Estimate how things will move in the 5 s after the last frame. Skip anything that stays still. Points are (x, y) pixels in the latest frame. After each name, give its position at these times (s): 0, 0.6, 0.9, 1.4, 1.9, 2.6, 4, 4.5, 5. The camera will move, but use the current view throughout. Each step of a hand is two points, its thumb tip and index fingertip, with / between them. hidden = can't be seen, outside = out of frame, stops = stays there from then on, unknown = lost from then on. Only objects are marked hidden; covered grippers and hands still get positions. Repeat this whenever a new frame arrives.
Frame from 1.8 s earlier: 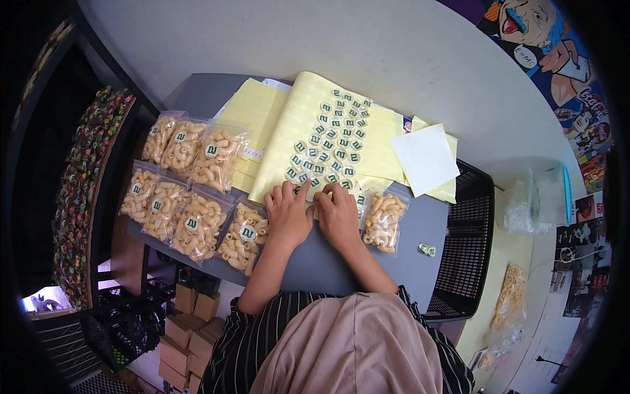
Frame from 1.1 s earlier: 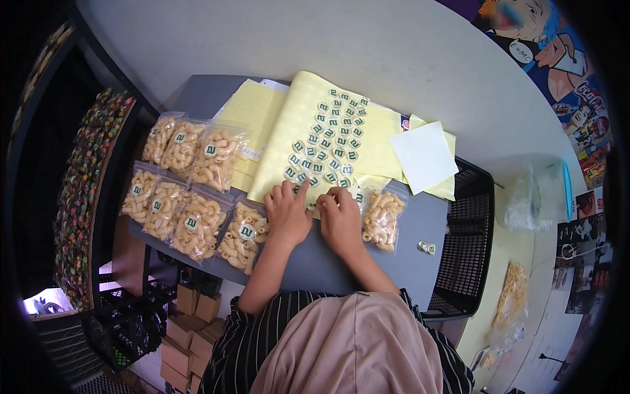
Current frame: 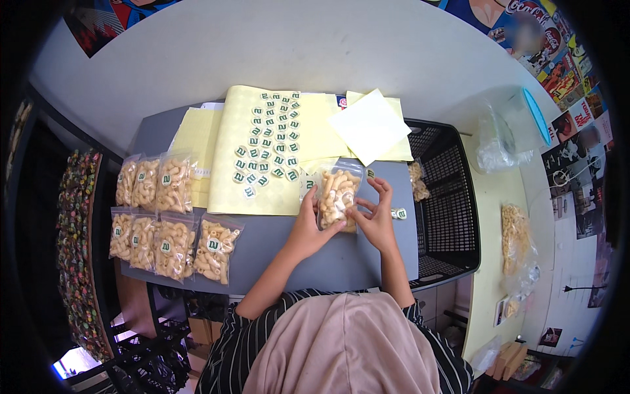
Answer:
round green-and-white logo sticker: (370, 173) (370, 168) (379, 161) (339, 196) (335, 205) (334, 204) (320, 219) (291, 238) (278, 237)
clear bag of macaroni snacks: (338, 197) (334, 199) (333, 202) (331, 204) (332, 205) (331, 205) (317, 213) (289, 241) (275, 245)
left hand: (340, 219)/(321, 189) (334, 204)/(331, 190) (336, 209)/(330, 190) (336, 214)/(329, 192) (338, 216)/(330, 194) (338, 218)/(331, 192) (319, 227)/(312, 198) (277, 265)/(266, 236) (246, 279)/(229, 259)
right hand: (348, 210)/(375, 179) (340, 203)/(370, 176) (342, 193)/(375, 170) (350, 196)/(355, 191) (345, 206)/(346, 199) (344, 203)/(346, 198) (327, 199)/(341, 171) (292, 227)/(303, 204) (278, 241)/(289, 211)

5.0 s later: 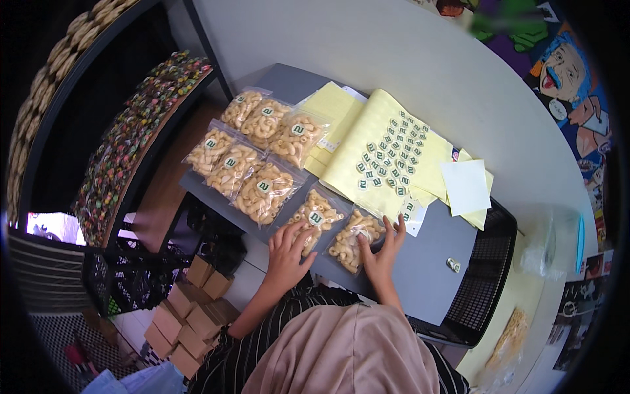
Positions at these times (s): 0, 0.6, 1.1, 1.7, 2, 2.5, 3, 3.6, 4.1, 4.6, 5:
clear bag of macaroni snacks: (265, 192) (265, 192) (274, 191) (255, 230) (249, 235) (228, 247) (174, 246) (150, 219) (141, 220) (138, 230) (142, 240)
left hand: (313, 255)/(313, 230) (279, 279)/(260, 256) (251, 254)/(242, 227) (240, 238)/(240, 209) (244, 249)/(245, 217) (225, 260)/(221, 229) (173, 251)/(171, 237) (151, 225)/(151, 215) (143, 225)/(139, 217) (136, 234)/(137, 227) (134, 240)/(135, 236)
right hand: (361, 237)/(385, 219) (300, 240)/(305, 221) (280, 195)/(309, 179) (266, 239)/(281, 222) (242, 241)/(295, 214) (222, 246)/(263, 210) (166, 254)/(171, 213) (150, 235)/(144, 207) (143, 225)/(138, 202) (141, 235)/(137, 215) (183, 197)/(183, 184)

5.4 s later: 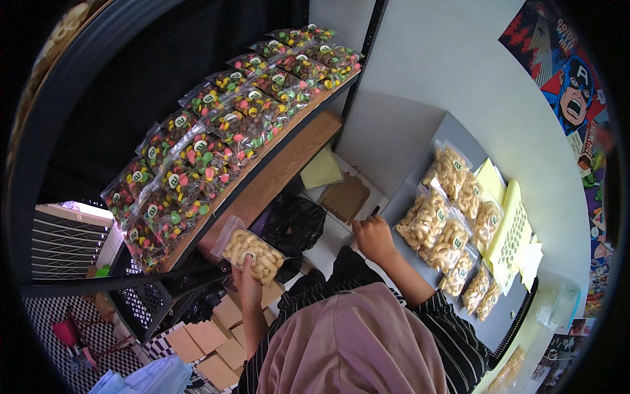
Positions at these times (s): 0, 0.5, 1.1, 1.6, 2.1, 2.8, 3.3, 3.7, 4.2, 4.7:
clear bag of macaroni snacks: (250, 253) (258, 235) (283, 101) outside hidden outside outside outside stops
left hand: (246, 255)/(240, 245) (258, 233)/(251, 224) (285, 125)/(254, 95) (224, 19)/outside (201, 37)/(190, 29) (202, 43)/(196, 35) (205, 40)/(198, 33) (199, 42)/(195, 29) (197, 39)/(196, 20) (205, 32)/(197, 17)
right hand: (356, 231)/(360, 230) (361, 236)/(367, 233) (309, 109)/(310, 83) outside unknown

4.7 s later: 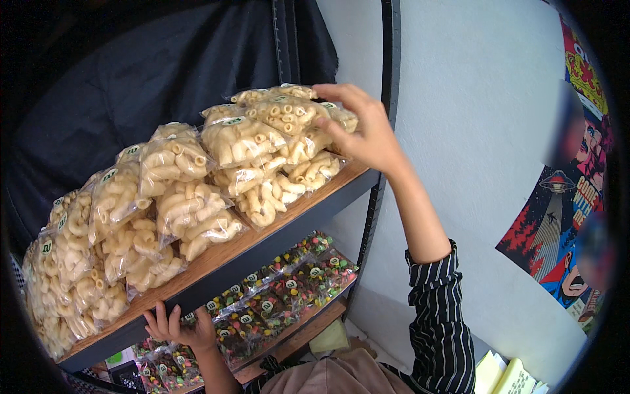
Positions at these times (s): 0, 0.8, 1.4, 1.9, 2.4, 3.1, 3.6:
clear bag of macaroni snacks: outside outside outside outside hidden (349, 63) (333, 78)
left hand: (188, 302)/(174, 307) (197, 284)/(175, 281) (231, 331)/(221, 333) (296, 363)/(298, 360) (291, 367)/(291, 362) (255, 387)/(249, 378) (255, 383)/(248, 374)
right hand: (324, 117)/(321, 91) (486, 279)/(496, 258) unknown

